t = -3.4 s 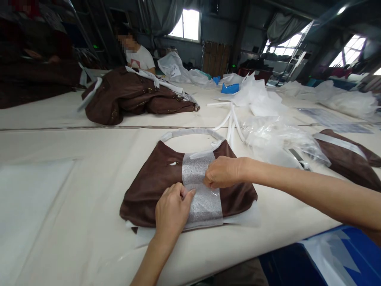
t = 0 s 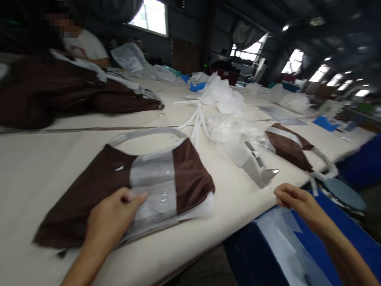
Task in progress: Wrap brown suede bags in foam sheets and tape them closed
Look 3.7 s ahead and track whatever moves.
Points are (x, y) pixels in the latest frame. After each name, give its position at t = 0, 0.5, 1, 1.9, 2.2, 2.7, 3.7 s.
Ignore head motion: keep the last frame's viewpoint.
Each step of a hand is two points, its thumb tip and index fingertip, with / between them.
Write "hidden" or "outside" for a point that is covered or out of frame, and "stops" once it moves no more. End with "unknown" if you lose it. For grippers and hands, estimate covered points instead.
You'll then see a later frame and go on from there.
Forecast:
brown suede bag with foam band: (134, 195) (144, 193) (146, 194) (148, 191) (147, 193) (144, 195) (147, 197)
piece of clear tape: (276, 196) (141, 203) (138, 194) hidden hidden hidden hidden
left hand: (141, 198)/(130, 209) (143, 201)/(131, 214) (141, 203)/(130, 214) (141, 202)/(129, 213) (137, 203)/(128, 212) (155, 202)/(155, 179) (54, 207)/(63, 203)
right hand: (275, 192)/(277, 199) (153, 204)/(158, 209) (142, 191)/(143, 186) (152, 234)/(143, 201) (154, 241)/(139, 208) (154, 222)/(148, 190) (190, 159)/(189, 164)

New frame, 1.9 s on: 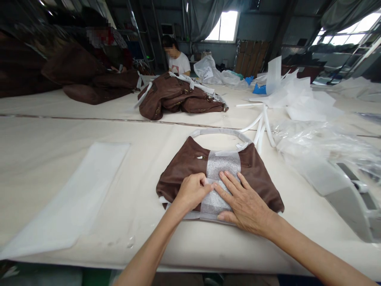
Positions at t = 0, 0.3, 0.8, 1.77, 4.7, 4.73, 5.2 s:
left hand: (213, 186)/(206, 191) (210, 186)/(205, 190) (221, 190)/(225, 171) (167, 168)/(168, 166) (184, 166)/(187, 169) (184, 167)/(187, 170) (195, 179)/(198, 176)
right hand: (218, 216)/(214, 186) (222, 223)/(213, 190) (219, 207)/(218, 178) (257, 161)/(253, 167) (182, 128)/(178, 122) (178, 124)/(175, 119) (149, 102)/(154, 104)

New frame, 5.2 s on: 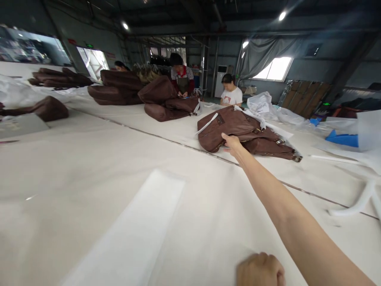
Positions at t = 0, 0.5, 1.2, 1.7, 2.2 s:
brown suede bag with hang tag: (226, 127) (229, 129) outside outside (322, 271)
left hand: (275, 282)/(280, 277) (276, 281)/(282, 276) (277, 257)/(265, 243) outside/(327, 237) outside
right hand: (221, 134)/(224, 136) (237, 115)/(240, 115) outside outside outside

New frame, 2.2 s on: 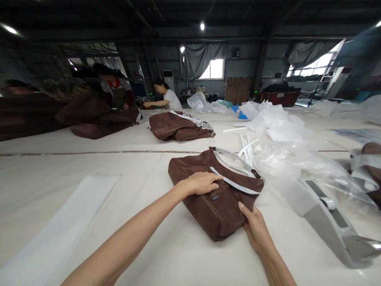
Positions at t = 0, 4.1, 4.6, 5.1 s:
brown suede bag with hang tag: (213, 193) (142, 204) stops
right hand: (240, 201)/(238, 193) (307, 199)/(303, 196) (299, 203)/(292, 205) (311, 203)/(308, 195)

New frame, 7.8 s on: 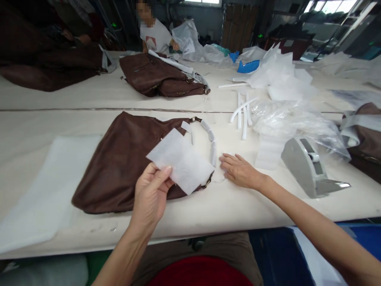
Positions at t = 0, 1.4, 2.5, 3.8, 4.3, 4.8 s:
brown suede bag with hang tag: (131, 163) (138, 166) (137, 163) (132, 166) (130, 170) (127, 170)
small white foam sheet: (180, 161) (233, 196) (207, 171) (203, 180) (200, 182) (199, 182)
left hand: (172, 168)/(169, 166) (208, 185)/(207, 186) (194, 177)/(191, 189) (195, 178)/(197, 180) (195, 182)/(196, 184) (195, 183)/(194, 186)
right hand: (228, 173)/(223, 170) (233, 192)/(229, 187) (206, 170)/(203, 169) (202, 175)/(202, 173) (200, 183)/(201, 176) (206, 179)/(205, 177)

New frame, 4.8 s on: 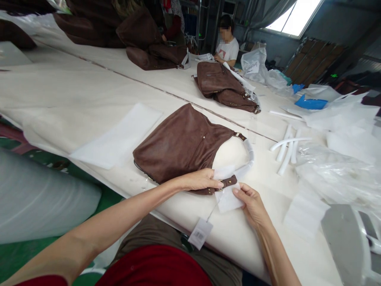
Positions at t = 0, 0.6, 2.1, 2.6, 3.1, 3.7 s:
brown suede bag with hang tag: (180, 148) (183, 145) (208, 144) (198, 137) (181, 141) (180, 145)
small white foam sheet: (227, 189) (226, 185) (217, 174) (218, 177) (219, 178) (220, 179)
small white foam sheet: (305, 214) (305, 214) (325, 284) (326, 211) hidden hidden
left hand: (226, 188)/(220, 190) (227, 188)/(224, 188) (217, 183)/(209, 182) (219, 181)/(211, 187) (219, 183)/(214, 189) (219, 185)/(215, 190)
right hand: (234, 190)/(232, 188) (239, 171)/(239, 166) outside (351, 213)/(345, 213) unknown

